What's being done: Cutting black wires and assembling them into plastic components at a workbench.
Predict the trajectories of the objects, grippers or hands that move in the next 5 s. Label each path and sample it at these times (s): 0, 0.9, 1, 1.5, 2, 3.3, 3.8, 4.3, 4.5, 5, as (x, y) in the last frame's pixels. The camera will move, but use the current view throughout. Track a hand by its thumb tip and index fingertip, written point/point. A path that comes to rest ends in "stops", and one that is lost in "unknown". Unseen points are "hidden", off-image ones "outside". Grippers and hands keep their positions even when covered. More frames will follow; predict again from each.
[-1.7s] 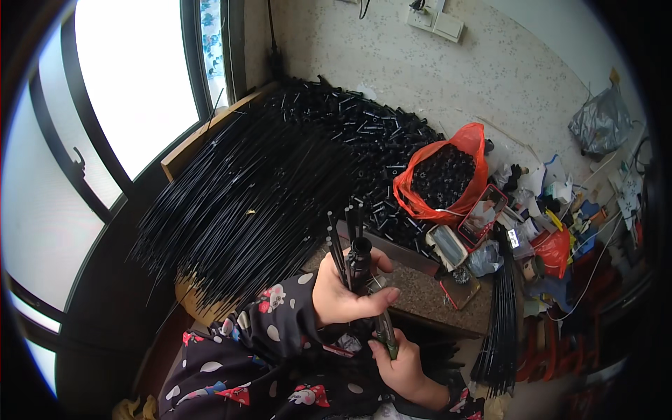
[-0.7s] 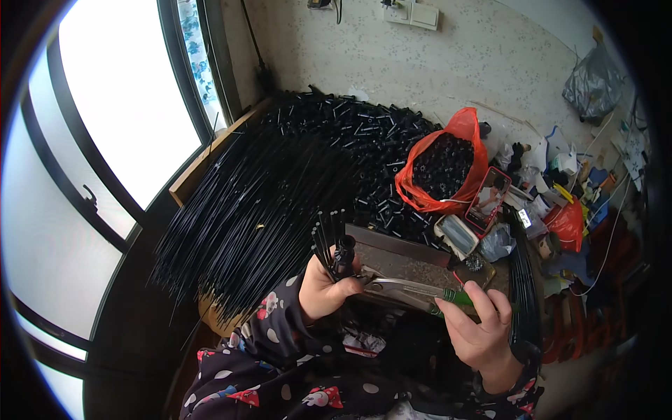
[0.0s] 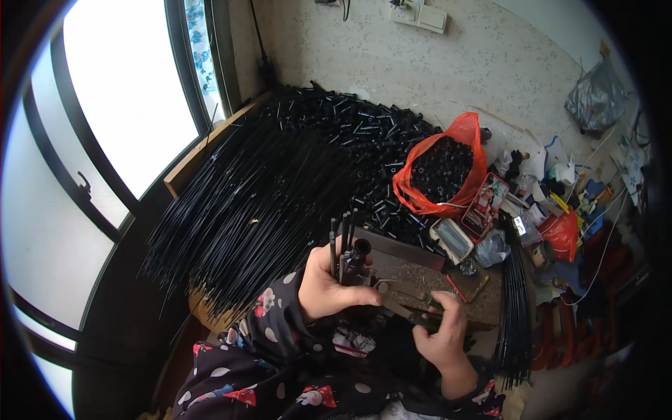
green-handled cutting pliers: (416, 304) (395, 310) (401, 306) (395, 321) (476, 262) (486, 273) (484, 314) (484, 287) (481, 280) (437, 285)
black rib bundle with plastic runner: (350, 257) (364, 260) (356, 254) (374, 259) (369, 261) (406, 287) (404, 287) (406, 284) (405, 287) (356, 258)
left hand: (380, 298)/(368, 260) (383, 324)/(382, 262) (381, 318)/(381, 260) (404, 302)/(392, 275) (405, 297)/(400, 261) (433, 322)/(429, 264) (427, 311)/(417, 264) (429, 317)/(416, 263) (429, 318)/(417, 261) (392, 304)/(399, 244)
right hand: (416, 324)/(425, 300) (399, 343)/(408, 310) (411, 326)/(418, 305) (391, 354)/(381, 331) (461, 282)/(466, 279) (423, 303)/(433, 293) (415, 304)/(430, 299) (418, 301)/(431, 295) (416, 301)/(429, 294) (415, 322)/(411, 314)

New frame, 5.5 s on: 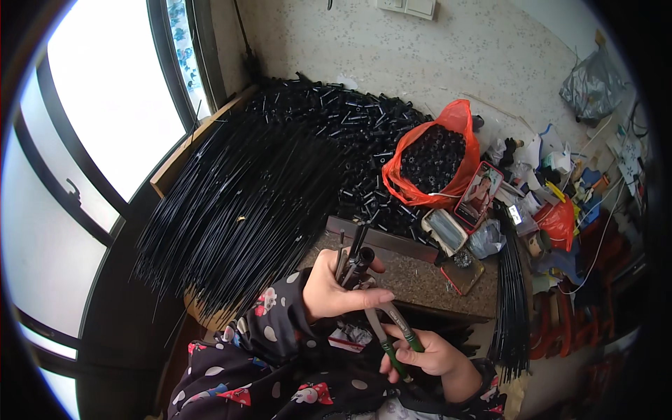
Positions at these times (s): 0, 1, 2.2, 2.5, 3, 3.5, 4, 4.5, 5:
green-handled cutting pliers: (392, 330) (408, 312) (435, 283) stops
black rib bundle with plastic runner: (355, 266) (360, 263) (425, 334) (404, 320) (407, 321) (443, 380) (422, 345) (406, 324) (405, 291)
thin silver binding wire: hidden hidden hidden hidden (412, 302) (471, 350) (419, 324) (408, 296) (422, 260)
left hand: (390, 301)/(385, 271) (391, 292)/(390, 259) (362, 324)/(371, 338) (388, 309)/(389, 303) (395, 323)/(404, 315) (348, 302)/(353, 295) (376, 314)/(385, 302) (382, 307)/(388, 296) (387, 310)/(395, 297)
right hand: (398, 352)/(379, 328) (407, 328)/(408, 304) (530, 347)/(511, 307) (446, 308)/(441, 299) (433, 308)/(433, 281) (443, 397)/(445, 377) (421, 356)/(423, 334) (408, 319)/(415, 304) (421, 284)/(430, 254)

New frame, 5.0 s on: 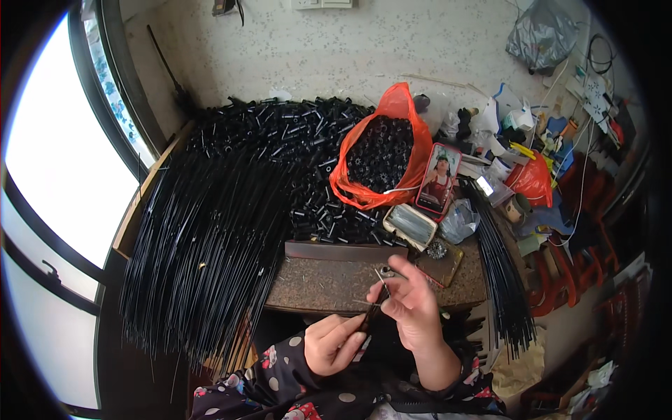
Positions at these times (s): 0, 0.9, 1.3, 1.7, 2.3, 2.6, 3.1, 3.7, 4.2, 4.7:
black rib bundle with plastic runner: (371, 313) (399, 296) (363, 340) (357, 343) (372, 334) (376, 339) (370, 348) (361, 362) (348, 346) (332, 340)
round black plastic hub: hidden (377, 203) (360, 267) (365, 318) (382, 306) (387, 309) (374, 330) (363, 350) (347, 330) (331, 330)
thin silver binding wire: (381, 279) (408, 255) (352, 312) (361, 303) (371, 292) (380, 305) (393, 327) (372, 364) (362, 338) hidden
left hand: (359, 333)/(363, 320) (370, 198)/(373, 186) (351, 272)/(356, 261) (352, 315)/(367, 312) (366, 317)/(360, 312) (375, 319)/(370, 312) (379, 343)/(377, 320) (353, 364)/(382, 341) (345, 338)/(359, 333) (356, 340)/(353, 342)
right hand: (384, 306)/(391, 268) (418, 265)/(412, 260) (377, 324)/(377, 312) (379, 324)/(378, 312) (385, 314)/(382, 295) (390, 320)/(390, 298) (380, 333)/(384, 316) (359, 364)/(363, 318) (366, 342)/(377, 344) (417, 322)/(420, 301)

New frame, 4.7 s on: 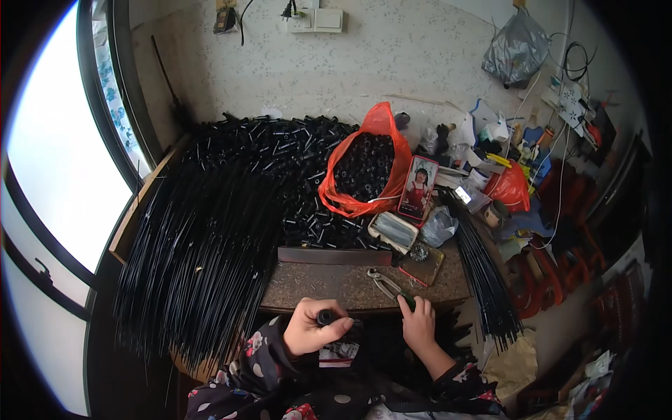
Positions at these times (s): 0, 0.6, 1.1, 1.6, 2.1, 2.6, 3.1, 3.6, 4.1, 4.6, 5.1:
green-handled cutting pliers: (395, 291) (363, 314) (339, 334) (345, 324) (365, 318) (357, 335) (403, 253) (399, 244) (426, 262) (431, 286) (424, 330)
black rib bundle with plastic runner: (328, 325) (293, 307) (287, 308) (288, 301) (302, 305) (310, 306) (311, 302) (327, 295) (363, 307) (356, 323) (363, 320)
round black plastic hub: (326, 316) (290, 295) (283, 298) (283, 291) (298, 294) (306, 296) (307, 295) (325, 288) (363, 298) (356, 315) (363, 312)
left hand: (350, 323)/(347, 327) (288, 278)/(312, 266) (305, 295)/(318, 277) (310, 291)/(316, 277) (341, 327)/(327, 278) (344, 304)/(335, 285) (348, 302)/(336, 271) (358, 298)/(349, 273) (392, 309)/(381, 270) (387, 325)/(358, 275) (387, 325)/(369, 277)
right hand: (404, 320)/(405, 298) (390, 335)/(393, 327) (354, 353)/(353, 328) (366, 336)/(365, 309) (374, 329)/(377, 304) (364, 358)/(347, 339) (400, 277)/(403, 274) (417, 255)/(416, 247) (385, 294)/(395, 284) (369, 319)/(385, 306) (370, 318)/(383, 314)

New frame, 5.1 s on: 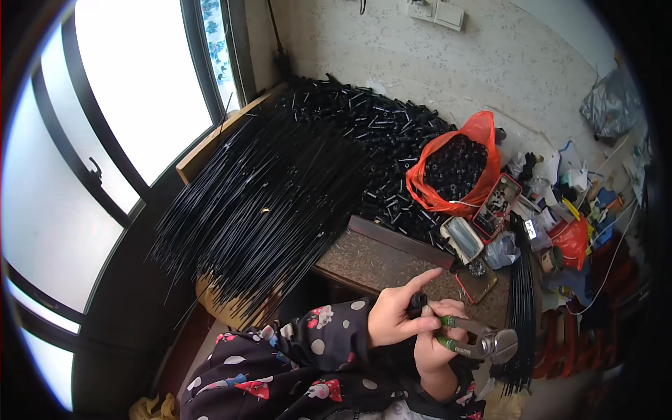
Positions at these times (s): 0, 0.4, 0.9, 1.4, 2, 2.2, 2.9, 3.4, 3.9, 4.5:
green-handled cutting pliers: (466, 338) (432, 303) (404, 328) (408, 316) (423, 284) (423, 287) (441, 290) stops
black rib bundle with plastic runner: (416, 310) (366, 274) (374, 284) (370, 278) (365, 283) (363, 282) (552, 266) (520, 291) hidden hidden
round black plastic hub: (419, 301) (366, 264) (373, 275) (367, 268) (365, 275) (364, 272) (546, 195) hidden hidden hidden
left hand: (435, 322)/(436, 270) (396, 290)/(399, 238) (403, 288)/(400, 268) (404, 285)/(398, 259) (388, 278)/(396, 265) (379, 284)/(393, 263) (453, 354)/(477, 345) (430, 351)/(449, 333) outside/(385, 419) (230, 195)/(226, 187)
right hand: (422, 310)/(437, 309) (416, 330)/(411, 324) (408, 353)/(393, 342) (402, 337)/(406, 309) (421, 302)/(436, 297) (421, 303)/(436, 293) (547, 309)/(555, 303) (521, 310)/(538, 303) (466, 289)/(478, 272) (435, 303)/(435, 289)

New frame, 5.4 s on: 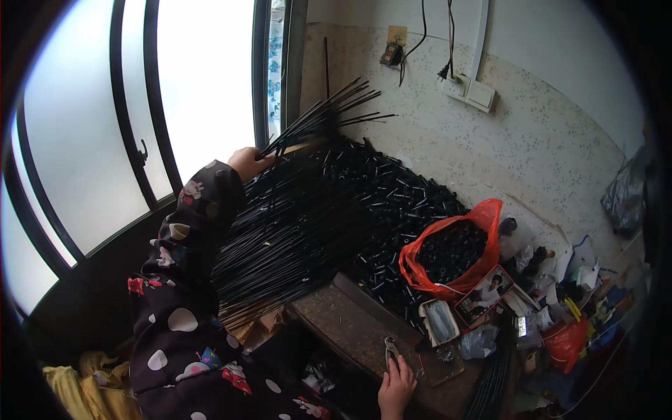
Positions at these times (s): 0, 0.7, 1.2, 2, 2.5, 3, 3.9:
bunch of loose black ribs: (310, 124) (416, 191) (403, 252) (424, 283) (409, 284) (407, 270) (382, 321)
left hand: (274, 158)/(261, 165) (392, 262)/(387, 258) (391, 286)/(400, 286) (374, 266)/(377, 283) (283, 221)/(278, 215) (390, 313)/(401, 316) (336, 364)/(371, 349)
right hand: (387, 375)/(392, 361) (384, 372)/(391, 360) (353, 331)/(356, 321) (372, 346)/(368, 341) (362, 351)/(356, 347) (351, 355)/(356, 344) (424, 352)/(378, 340)

